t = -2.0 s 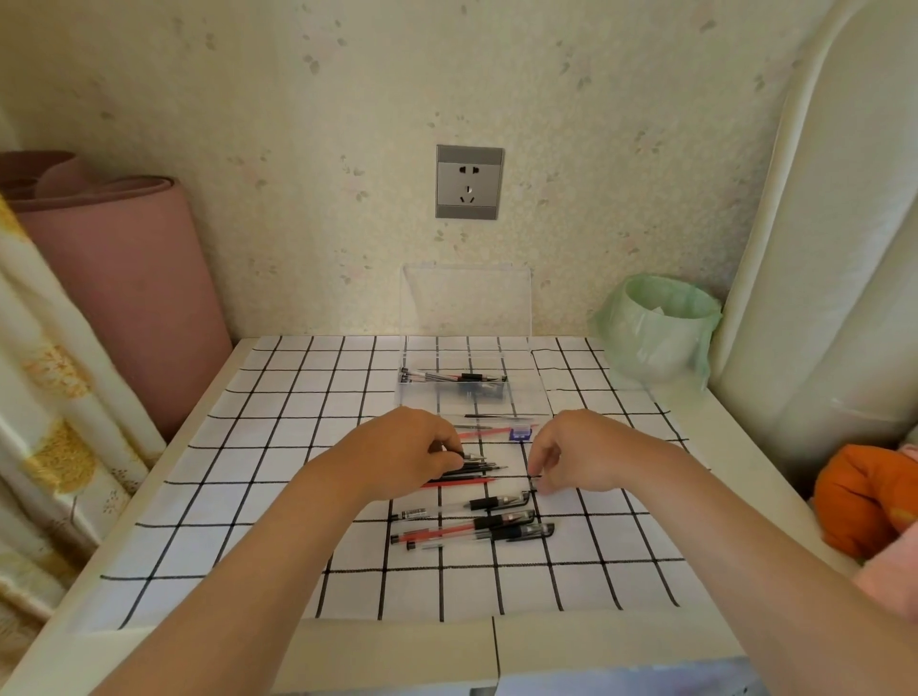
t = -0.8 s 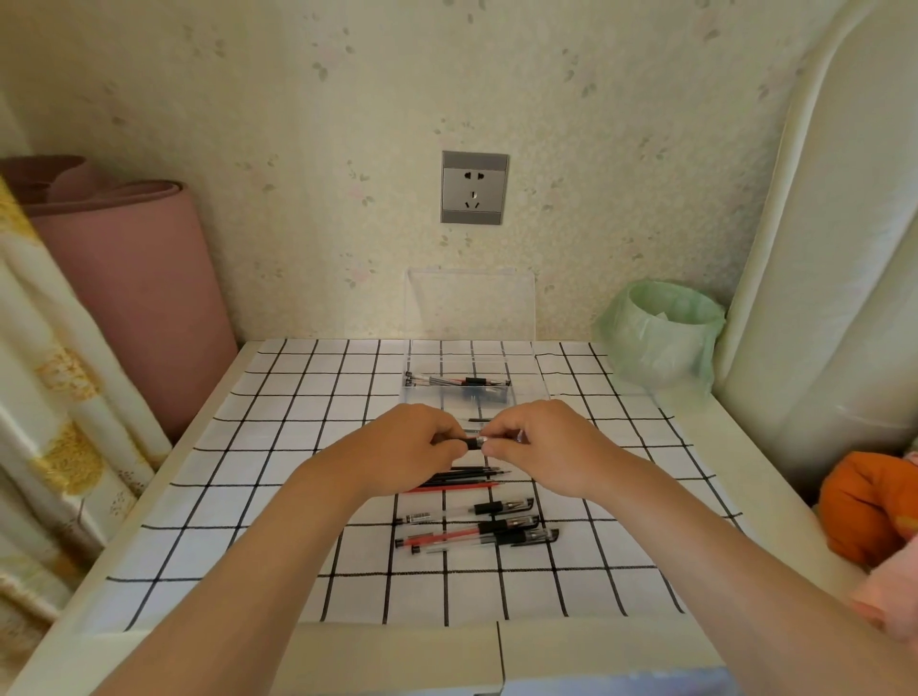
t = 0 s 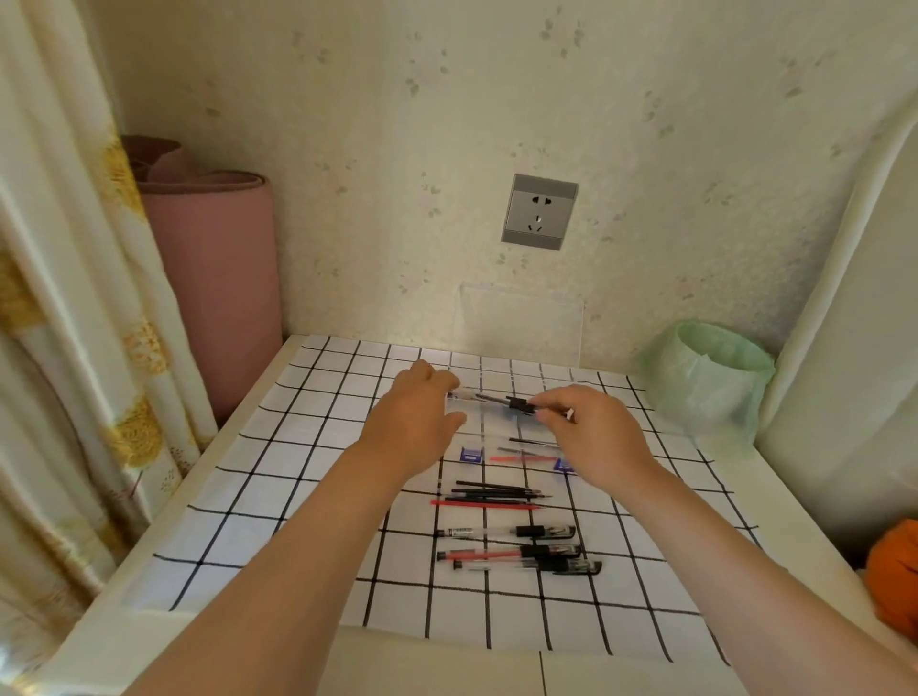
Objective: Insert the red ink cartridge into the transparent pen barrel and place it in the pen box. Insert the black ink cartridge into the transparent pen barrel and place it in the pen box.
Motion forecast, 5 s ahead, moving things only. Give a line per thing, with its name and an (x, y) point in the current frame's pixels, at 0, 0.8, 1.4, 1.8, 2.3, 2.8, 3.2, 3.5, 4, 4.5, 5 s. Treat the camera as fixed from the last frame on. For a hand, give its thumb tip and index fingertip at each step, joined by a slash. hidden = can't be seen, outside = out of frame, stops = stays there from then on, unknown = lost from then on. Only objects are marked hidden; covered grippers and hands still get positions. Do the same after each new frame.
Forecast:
clear gel pen with black grip and black ink: (505, 532) (505, 532) (505, 532) (509, 530) (505, 489) (496, 495) (471, 493) (483, 491) (495, 470) (499, 472) (499, 462)
clear pen cap with black clip: (556, 532) (556, 532) (556, 532) hidden hidden hidden (572, 500) (569, 514) hidden hidden hidden
left hand: (464, 409)/(459, 375) (474, 430)/(453, 408) (509, 505)/(512, 497) (512, 529)/(517, 515) (531, 501)/(518, 503) (514, 512)/(511, 519) (488, 503)/(490, 492) (498, 500)/(499, 494) (515, 481)/(524, 465) (508, 462)/(507, 478) (513, 458)/(515, 463)
right hand: (541, 408)/(529, 398) (514, 407)/(511, 405) (542, 492)/(528, 488) (538, 528)/(532, 519) (530, 493)/(538, 516) (515, 499)/(522, 518) (582, 503)/(552, 499) (573, 511)/(549, 482) (536, 470)/(523, 473) (526, 478)/(522, 477) (523, 470)/(519, 462)

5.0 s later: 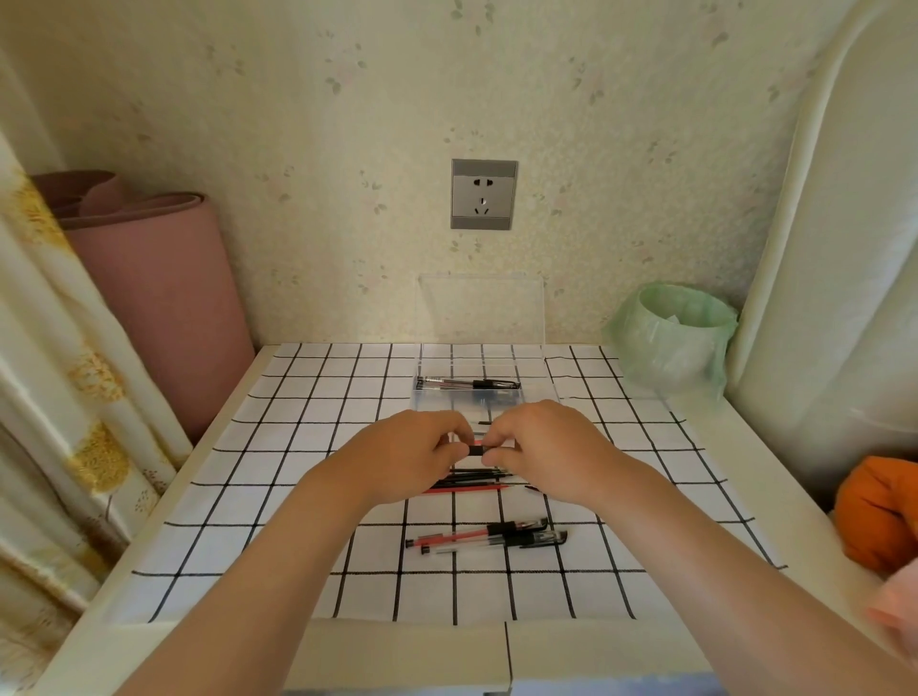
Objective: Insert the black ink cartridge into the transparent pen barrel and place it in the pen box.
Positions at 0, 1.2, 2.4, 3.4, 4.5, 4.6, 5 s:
clear gel pen with black grip and black ink: (459, 448) (414, 432) (436, 465) (409, 425) (408, 430) (410, 429) (419, 438)
black ink cartridge: hidden (490, 456) (469, 463) stops
left hand: (468, 442)/(473, 447) (441, 437)/(443, 433) (454, 488)/(460, 442) (420, 424)/(428, 425) (426, 428)/(441, 442) (426, 427)/(440, 444) (445, 442)/(461, 447)
right hand: (480, 453)/(478, 445) (502, 456)/(505, 461) (514, 470)/(517, 461) (478, 418)/(480, 425) (513, 436)/(498, 435) (512, 439)/(497, 438) (492, 447)/(475, 445)

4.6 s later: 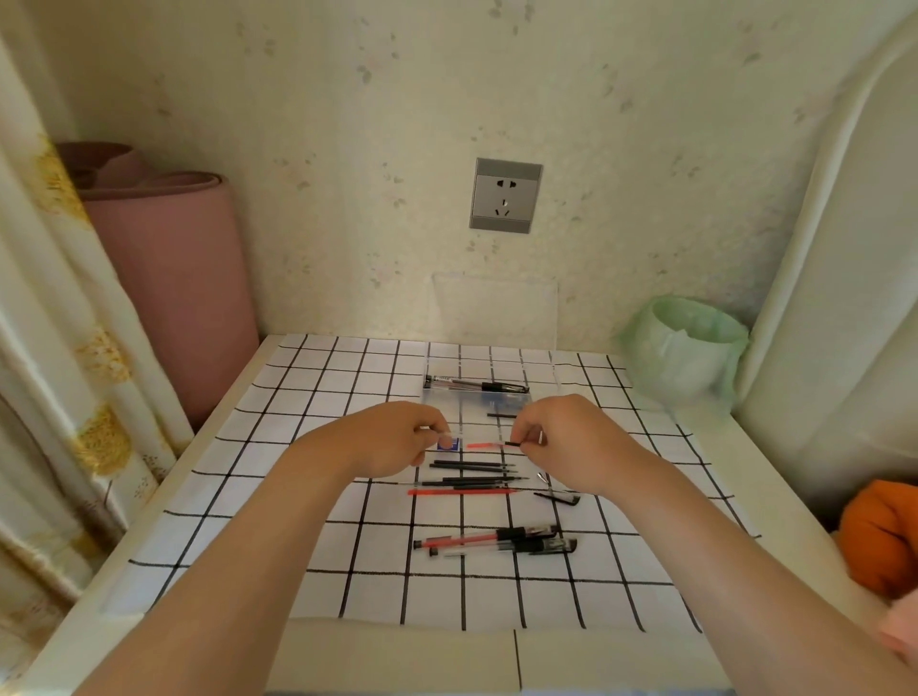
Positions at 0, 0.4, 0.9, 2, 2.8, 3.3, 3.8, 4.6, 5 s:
clear gel pen with black grip and black ink: (423, 428) (433, 437) (443, 441) (454, 450) stops
black ink cartridge: (525, 443) (498, 448) (489, 450) hidden hidden hidden hidden hidden hidden
small silver pen tip: (541, 476) hidden hidden (511, 451) (478, 453) (475, 450) (479, 455) stops
left hand: (439, 427)/(452, 445) (459, 443)/(473, 449) (468, 445)/(479, 446) (469, 453)/(483, 458) (478, 453)/(480, 454) (470, 453)/(471, 456) (468, 461)/(477, 456) stops
right hand: (525, 443)/(509, 441) (505, 450)/(488, 447) (498, 454)/(492, 450) (513, 451)/(510, 453) (479, 458)/(479, 450) (475, 455)/(471, 447) (478, 459)/(480, 454) stops

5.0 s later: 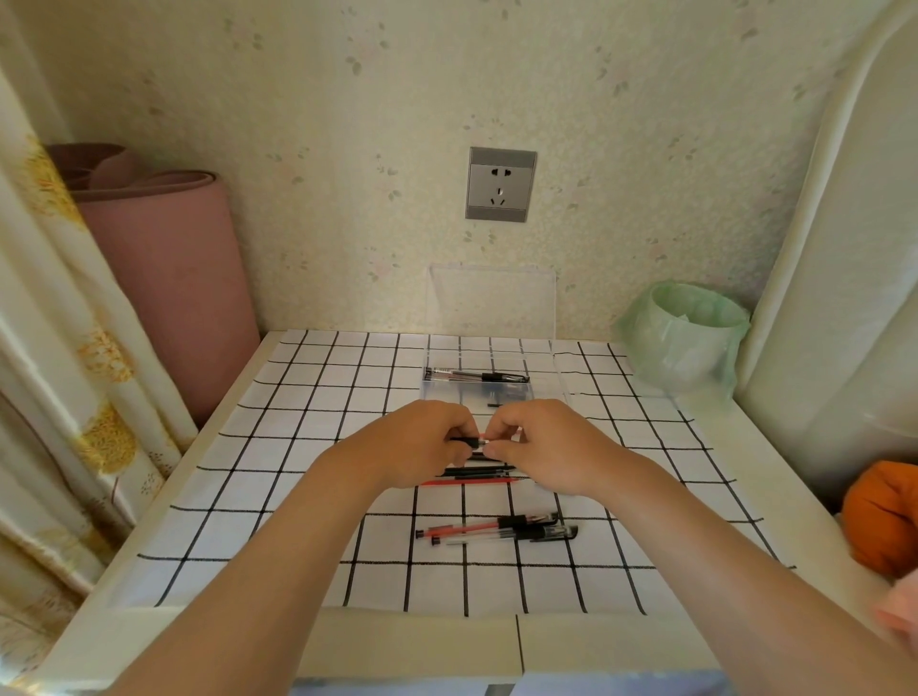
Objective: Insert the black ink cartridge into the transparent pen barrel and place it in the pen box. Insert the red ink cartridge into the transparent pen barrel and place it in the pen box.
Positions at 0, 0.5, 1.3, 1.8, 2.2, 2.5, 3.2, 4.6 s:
clear gel pen with black grip and black ink: (458, 439) (455, 436) (454, 444) (460, 444) (462, 437) (463, 439) (471, 376) (481, 378)
clear pen cap with black clip: (556, 485) (556, 485) (523, 450) (504, 448) (493, 437) (503, 414) (521, 372) (517, 379)
left hand: (469, 448)/(478, 444) (471, 445)/(479, 445) (471, 451)/(476, 450) (473, 453)/(480, 453) (472, 440)/(470, 456) (474, 447)/(483, 450) (440, 416)/(421, 372) (488, 543)/(478, 507)
right hand: (484, 445)/(483, 442) (495, 432)/(493, 436) (512, 464)/(507, 450) (494, 458)/(484, 445) (486, 439)/(480, 437) (489, 443)/(482, 450) (521, 367)/(507, 361) (526, 530)/(512, 509)

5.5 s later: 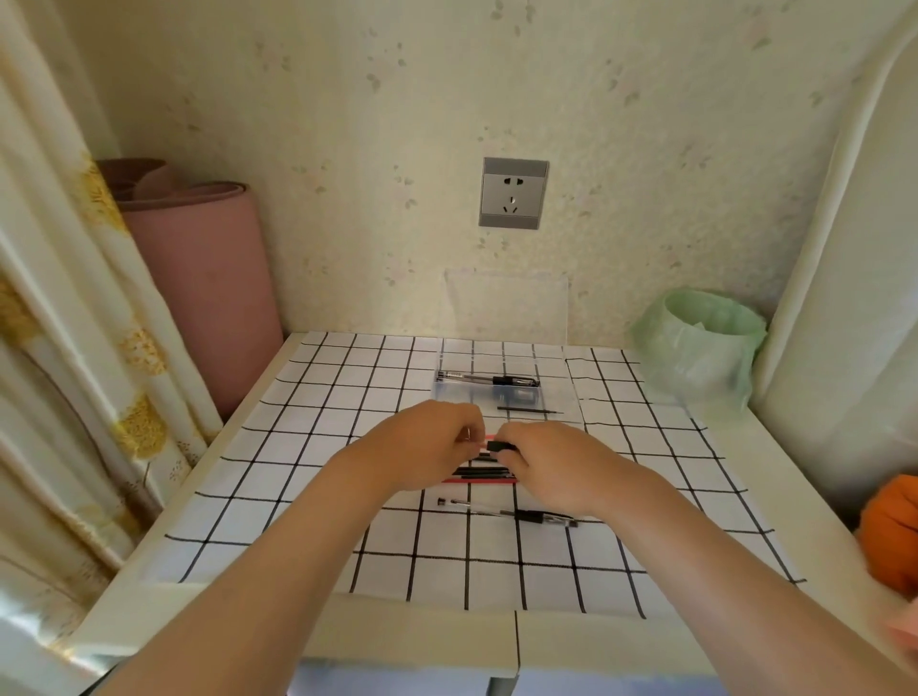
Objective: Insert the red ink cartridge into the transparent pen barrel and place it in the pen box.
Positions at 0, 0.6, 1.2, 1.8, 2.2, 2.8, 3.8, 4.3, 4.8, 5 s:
clear gel pen with black grip and red ink: (479, 445) (468, 442) (456, 450) (461, 455) (467, 451) (469, 446) (469, 446) (469, 445) (407, 443) (393, 436)
left hand: (479, 443)/(483, 442) (481, 446)/(478, 457) (471, 454)/(469, 447) (476, 461)/(479, 458) (477, 455)/(483, 443) (474, 438)/(476, 451) (479, 447)/(480, 458) (483, 446)/(478, 457) (422, 452)/(426, 451) (408, 453)/(403, 445)
right hand: (498, 448)/(498, 453) (485, 444)/(499, 458) (562, 469)/(536, 476) (524, 467)/(511, 455) (509, 453)/(496, 455) (496, 448)/(491, 448) (499, 452)/(499, 440) (498, 446)/(499, 441) (527, 450)/(526, 454) (534, 452)/(531, 459)

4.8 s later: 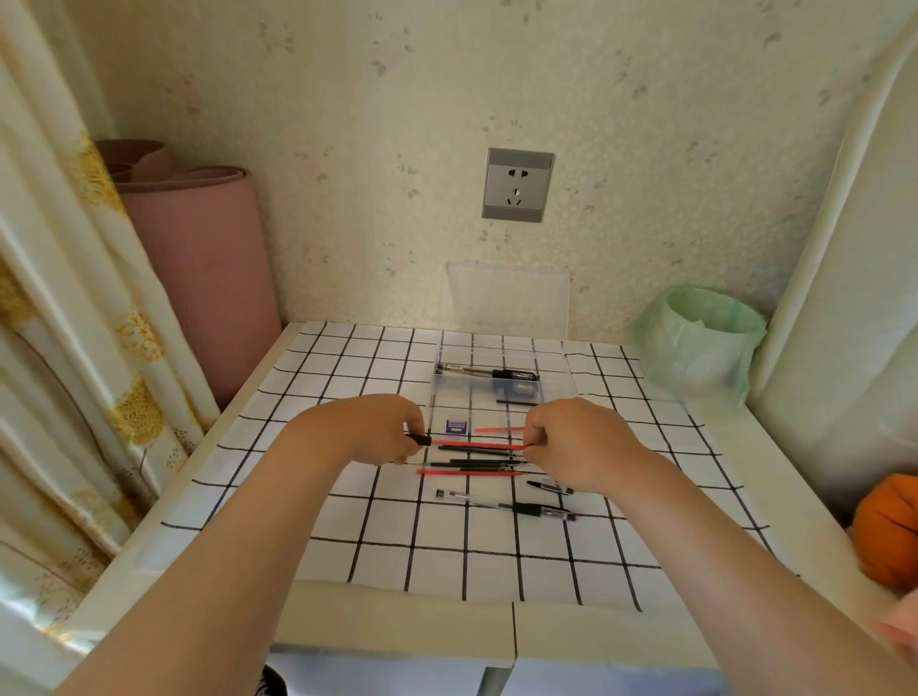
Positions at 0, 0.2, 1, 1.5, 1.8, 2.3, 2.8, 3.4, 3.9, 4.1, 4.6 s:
clear gel pen with black grip and red ink: (406, 435) (392, 428) (441, 427) (452, 450) (455, 440) (452, 404) (441, 402) (421, 394) (422, 405) (426, 404) (439, 419)
red ink cartridge: (482, 445) (491, 448) (494, 450) (473, 472) stops
red ink cartridge: (508, 429) (508, 429) (508, 429) (508, 429) (508, 429) (508, 429) (499, 412) (490, 400) (494, 415) (497, 413) (496, 423)
left hand: (421, 444)/(426, 443) (407, 444)/(402, 437) (457, 444)/(457, 439) (463, 470)/(458, 469) (464, 458)/(461, 455) (474, 406)/(465, 408) (462, 403)/(453, 408) (435, 396)/(451, 392) (439, 404)/(459, 413) (445, 407)/(465, 412) (458, 422)/(478, 425)
right hand: (527, 444)/(525, 447) (534, 446)/(531, 453) (533, 450)/(534, 446) (539, 466)/(536, 459) (540, 421)/(538, 418) (526, 411)/(519, 414) (526, 409)/(519, 418) (513, 407)/(491, 403) (514, 413)/(490, 410) (516, 411)/(491, 410) (514, 432)/(503, 411)

